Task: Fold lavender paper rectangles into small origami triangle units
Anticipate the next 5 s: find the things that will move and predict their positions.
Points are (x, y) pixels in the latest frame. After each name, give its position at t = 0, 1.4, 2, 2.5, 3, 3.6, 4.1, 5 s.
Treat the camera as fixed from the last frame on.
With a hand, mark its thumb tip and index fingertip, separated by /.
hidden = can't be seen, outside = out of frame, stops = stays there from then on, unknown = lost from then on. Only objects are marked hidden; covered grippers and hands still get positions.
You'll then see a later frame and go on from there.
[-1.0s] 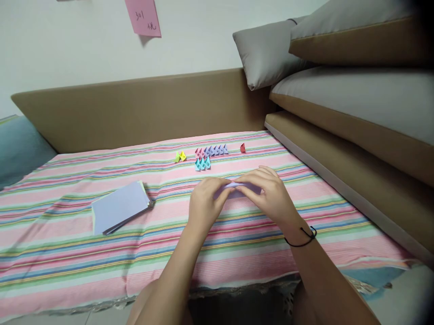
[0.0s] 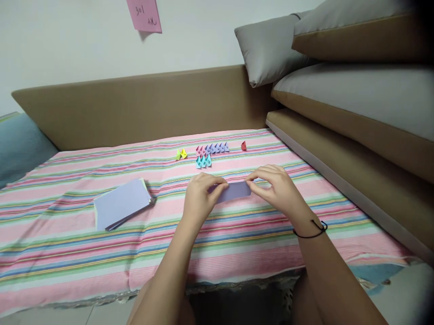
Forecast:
lavender paper sheet: (235, 190) (239, 184) (237, 193) (233, 189) (237, 192) (237, 189) (228, 186) (226, 186)
left hand: (228, 185)/(228, 187) (199, 178)/(204, 180) (231, 187)/(234, 188) (224, 183)/(227, 186) (220, 184)/(224, 185) (227, 182)/(225, 180) (219, 180)/(216, 178) (215, 180)/(217, 182)
right hand: (249, 183)/(247, 186) (253, 177)/(251, 181) (239, 186)/(236, 190) (257, 178)/(254, 177) (246, 181)/(245, 185) (248, 178)/(247, 180) (258, 173)/(255, 177) (257, 177)/(252, 179)

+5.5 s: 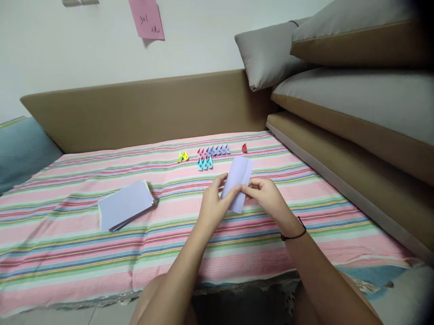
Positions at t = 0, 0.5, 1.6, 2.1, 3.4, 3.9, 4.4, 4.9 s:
lavender paper sheet: (237, 183) (239, 182) (239, 183) (244, 192) (225, 183) stops
left hand: (237, 187)/(232, 175) (224, 182)/(226, 181) (220, 177)/(218, 186) (209, 177)/(221, 179) (234, 182)/(227, 179) stops
right hand: (236, 186)/(240, 192) (250, 179)/(249, 177) (256, 180)/(255, 183) (261, 181)/(256, 180) (236, 186)/(237, 186) stops

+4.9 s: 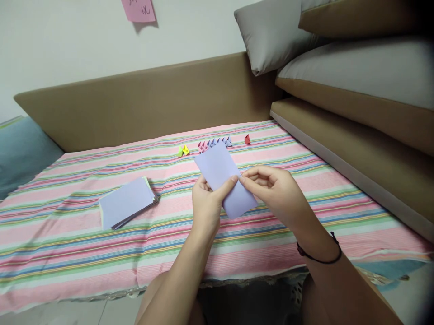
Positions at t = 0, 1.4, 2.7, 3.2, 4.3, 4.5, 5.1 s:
lavender paper sheet: (224, 179) (239, 175) (237, 182) (236, 183) (234, 180) (232, 182) (234, 179)
left hand: (237, 177)/(227, 175) (230, 177)/(220, 174) (222, 174)/(216, 168) (217, 172)/(209, 164) (206, 169)/(195, 164) (204, 168)/(194, 162) (228, 176)/(226, 186)
right hand: (239, 180)/(239, 182) (248, 169)/(248, 172) (244, 175)/(244, 179) (244, 176)/(243, 180) (248, 173)/(246, 176) (244, 175)/(243, 178) (242, 174)/(244, 176)

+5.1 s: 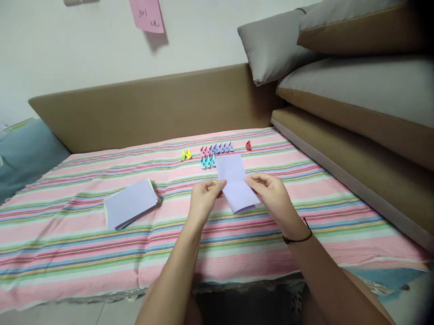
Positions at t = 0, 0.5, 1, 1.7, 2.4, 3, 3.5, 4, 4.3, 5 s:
lavender paper sheet: (236, 183) (238, 181) (242, 176) (244, 173) (242, 207) stops
left hand: (230, 180)/(228, 189) (237, 187)/(233, 191) (242, 196)/(233, 197) (239, 188)/(231, 173) (238, 205)/(238, 197) (244, 219)/(244, 202) unknown
right hand: (244, 178)/(245, 181) (248, 176)/(248, 177) (253, 172)/(254, 173) (256, 171)/(256, 174) (248, 199)/(248, 192) (249, 204)/(250, 202) (248, 208)/(248, 203) (250, 200)/(255, 206) (248, 204)/(259, 211) (249, 205)/(259, 211)

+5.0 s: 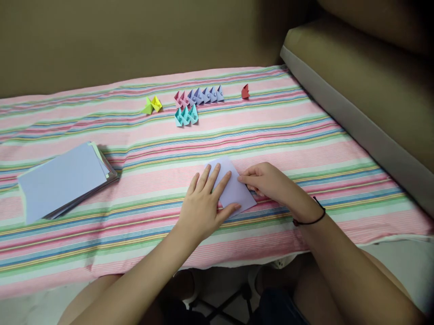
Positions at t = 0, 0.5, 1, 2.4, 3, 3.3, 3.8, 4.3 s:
left hand: (238, 206)/(232, 174) (235, 200)/(231, 173) (215, 181)/(226, 175) (225, 202)/(226, 174) (216, 191)/(225, 174) (222, 201)/(225, 173) (230, 225)/(225, 175) (225, 201)/(220, 198)

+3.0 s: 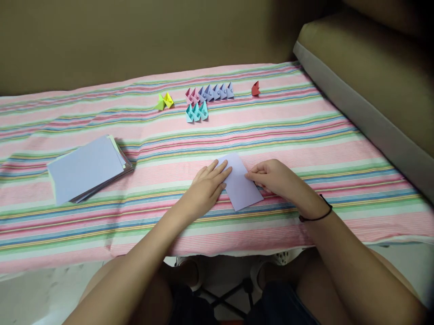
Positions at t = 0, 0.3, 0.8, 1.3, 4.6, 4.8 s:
left hand: (224, 184)/(233, 169) (230, 194)/(233, 168) (237, 216)/(234, 169) (232, 194)/(228, 191) (225, 189)/(218, 181) (224, 189)/(217, 181)

